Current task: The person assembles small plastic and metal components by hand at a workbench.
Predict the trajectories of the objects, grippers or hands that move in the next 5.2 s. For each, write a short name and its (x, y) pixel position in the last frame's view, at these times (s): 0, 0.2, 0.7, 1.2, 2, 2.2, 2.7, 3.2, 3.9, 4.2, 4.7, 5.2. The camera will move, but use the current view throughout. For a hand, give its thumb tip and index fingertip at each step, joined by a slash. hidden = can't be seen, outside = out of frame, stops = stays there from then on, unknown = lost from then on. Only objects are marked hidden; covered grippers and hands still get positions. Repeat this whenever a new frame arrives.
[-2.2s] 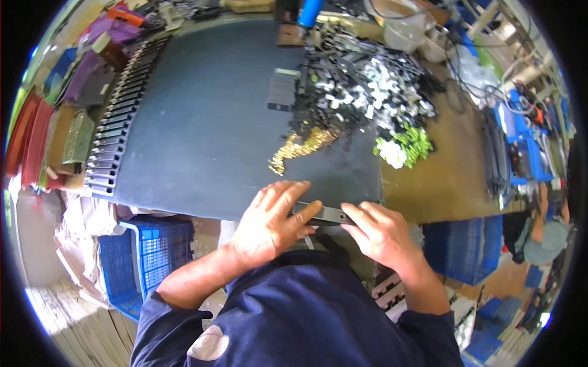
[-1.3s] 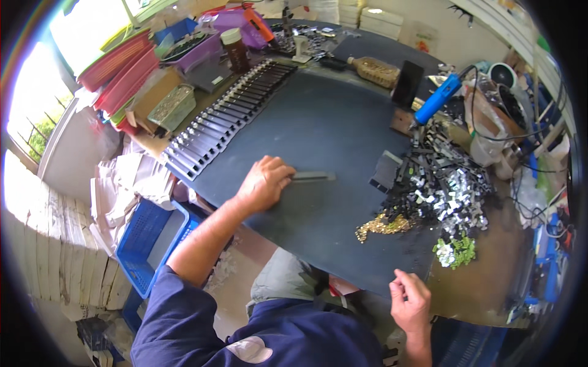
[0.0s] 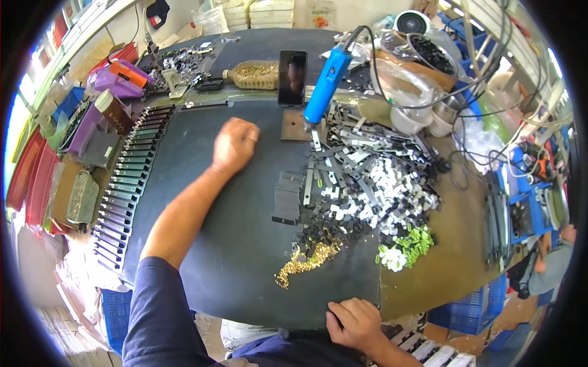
short dark latch body with pale tip: hidden hidden hidden (322, 261) (318, 308) (325, 308) (327, 309) (329, 312) (334, 314) stops
left hand: (256, 132)/(254, 128) (320, 181)/(322, 169) (323, 188)/(322, 184) (326, 266)/(324, 253) (317, 314)/(319, 306) (325, 313)/(327, 303) (331, 314)/(330, 303) (330, 315)/(332, 306) (330, 318)/(334, 310) (335, 316)/(338, 308) stops
right hand: (331, 312)/(332, 306) (329, 309)/(331, 303) (327, 306)/(330, 302) (366, 268)/(367, 264) (358, 225)/(359, 223) (362, 246)/(363, 243) (347, 314)/(345, 314) (346, 316)/(345, 316) (404, 284)/(407, 279) (397, 284)/(399, 280) (367, 306)/(366, 304) (350, 312)/(349, 312)

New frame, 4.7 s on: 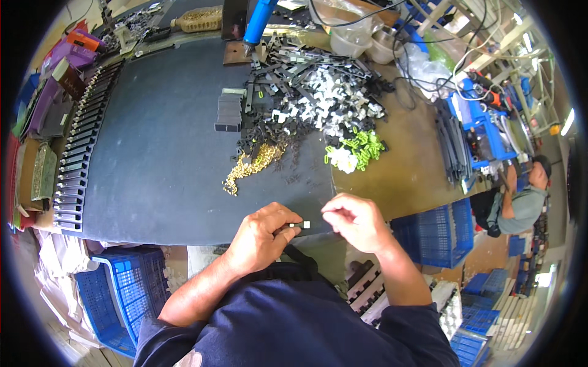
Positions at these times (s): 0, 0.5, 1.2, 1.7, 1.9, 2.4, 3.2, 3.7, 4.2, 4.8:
right hand: (326, 216)/(325, 214) (309, 223)/(309, 225) (306, 223)/(307, 225) (363, 195)/(364, 191) (356, 194)/(356, 188) (347, 187)/(350, 186) (323, 208)/(327, 206) (312, 228)/(311, 223) (312, 228)/(312, 222) (331, 217)/(326, 209)

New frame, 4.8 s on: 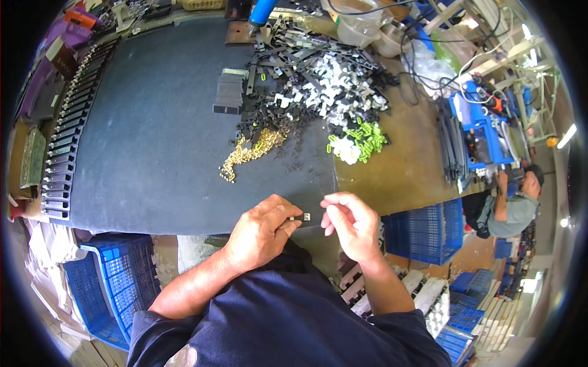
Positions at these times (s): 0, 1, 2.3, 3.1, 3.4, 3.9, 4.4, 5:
short dark latch body with pale tip: (300, 217) (280, 222) (247, 217) (260, 222) (257, 226) (266, 223) (271, 212) (266, 209)
left hand: (295, 222)/(297, 213) (279, 230)/(280, 217) (247, 221)/(252, 210) (264, 229)/(261, 213) (261, 230)/(255, 218) (262, 229)/(262, 209) (274, 216)/(273, 198) (259, 218)/(264, 203)
right hand: (330, 208)/(326, 200) (311, 186)/(313, 185) (261, 213)/(255, 212) (269, 211)/(270, 207) (266, 217)/(266, 212) (275, 217)/(275, 212) (271, 208)/(268, 193) (261, 220)/(254, 198)

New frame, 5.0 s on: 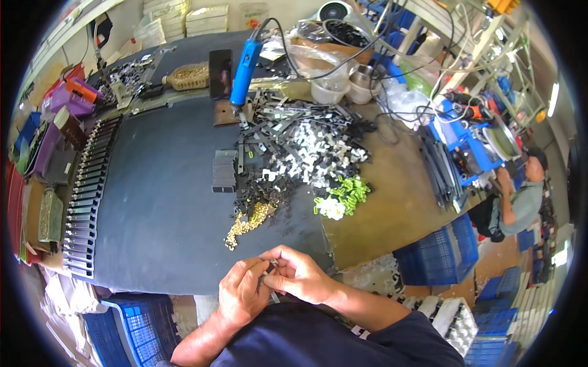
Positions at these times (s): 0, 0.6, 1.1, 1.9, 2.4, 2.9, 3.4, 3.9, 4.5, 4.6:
short dark latch body with pale tip: (268, 269) (272, 266) (272, 261) (272, 256) (272, 259) (273, 262) (275, 260) (275, 265) (269, 272) (269, 272)
flat gray metal strip: hidden hidden hidden (289, 262) (288, 263) (288, 265) (306, 256) hidden hidden hidden
left hand: (264, 276)/(265, 264) (274, 272)/(271, 265) (273, 266)/(269, 255) (271, 262)/(271, 255) (274, 264)/(274, 255) (275, 267)/(274, 257) (274, 266)/(274, 258) (279, 269)/(275, 258) (269, 278)/(266, 269) (269, 278)/(266, 269)
right hand: (265, 278)/(258, 260) (366, 148)/(367, 143) (381, 164)/(384, 160) (292, 263)/(284, 250) (288, 266)/(281, 252) (288, 268)/(283, 256) (304, 259)/(303, 248) (289, 264)/(286, 259) (297, 266)/(293, 262) (295, 267)/(292, 262)

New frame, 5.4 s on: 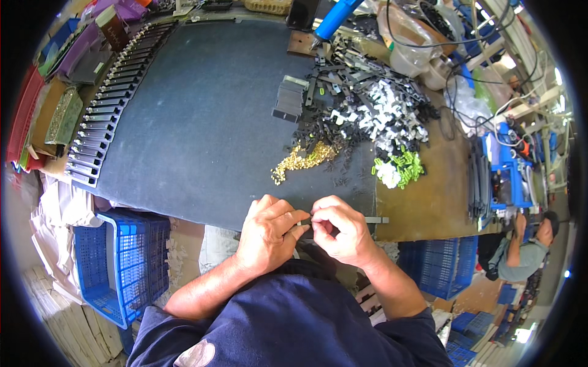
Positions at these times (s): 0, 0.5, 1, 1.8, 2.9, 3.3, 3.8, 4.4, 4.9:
short dark latch body with pale tip: (304, 221) (306, 221) (305, 219) (312, 221) (311, 223) (317, 224) (318, 222) (321, 220) (315, 215)
flat gray metal strip: (367, 220) (364, 220) (361, 220) (340, 227) (341, 224) (350, 226) (350, 223) (352, 222) (349, 215)
left hand: (301, 228)/(305, 215) (301, 226)/(307, 216) (302, 226)/(303, 216) (318, 226)/(316, 220) (312, 229)/(313, 219) (320, 229)/(323, 220) (319, 227)/(322, 218) (323, 226)/(324, 217) (318, 221)/(318, 213)
right hand: (317, 225)/(317, 218) (330, 221)/(330, 204) (361, 226)/(364, 215) (333, 231)/(342, 222) (335, 226)/(344, 216) (429, 171)/(431, 160) (407, 189)/(413, 189) (375, 178)/(375, 172) (380, 198)/(377, 192)

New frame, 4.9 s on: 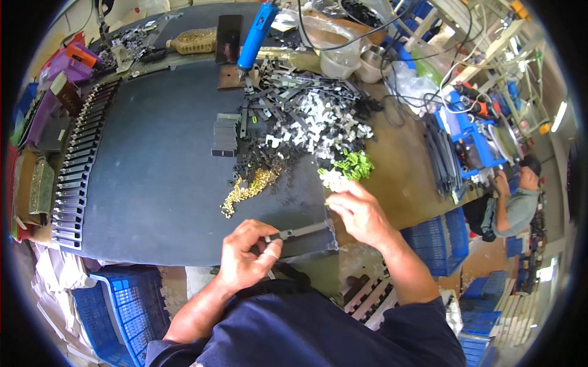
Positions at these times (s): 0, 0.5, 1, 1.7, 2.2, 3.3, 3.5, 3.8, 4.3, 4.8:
short dark latch body with pale tip: (273, 238) (261, 227) (265, 230) (254, 241) (261, 239) (257, 236) (254, 236) (257, 233) stops
flat gray metal strip: (304, 230) (295, 214) (298, 221) (291, 237) (293, 239) (286, 232) (283, 231) (286, 227) stops
small black plastic end piece: hidden (334, 213) (318, 209) (316, 232) hidden (307, 226) (304, 225) (306, 221) stops
bunch of long dark metal bars: (443, 158) (443, 158) (443, 158) (443, 158) (443, 158) (434, 159) (430, 156) (432, 155) (431, 157) (407, 163)
left hand: (277, 242)/(274, 235) (265, 232)/(265, 225) (270, 234)/(269, 230) (259, 242)/(259, 242) (263, 242)/(264, 240) (261, 243)/(256, 230) (257, 242)/(253, 230) (260, 239)/(257, 227) stops
right hand: (334, 205)/(329, 201) (342, 220)/(342, 214) (323, 210)/(325, 206) (327, 233)/(321, 228) (312, 239)/(309, 231) (433, 153)/(449, 159) (430, 156)/(445, 157) (427, 169)/(441, 154) (405, 182)/(422, 161) (430, 152)/(439, 161)

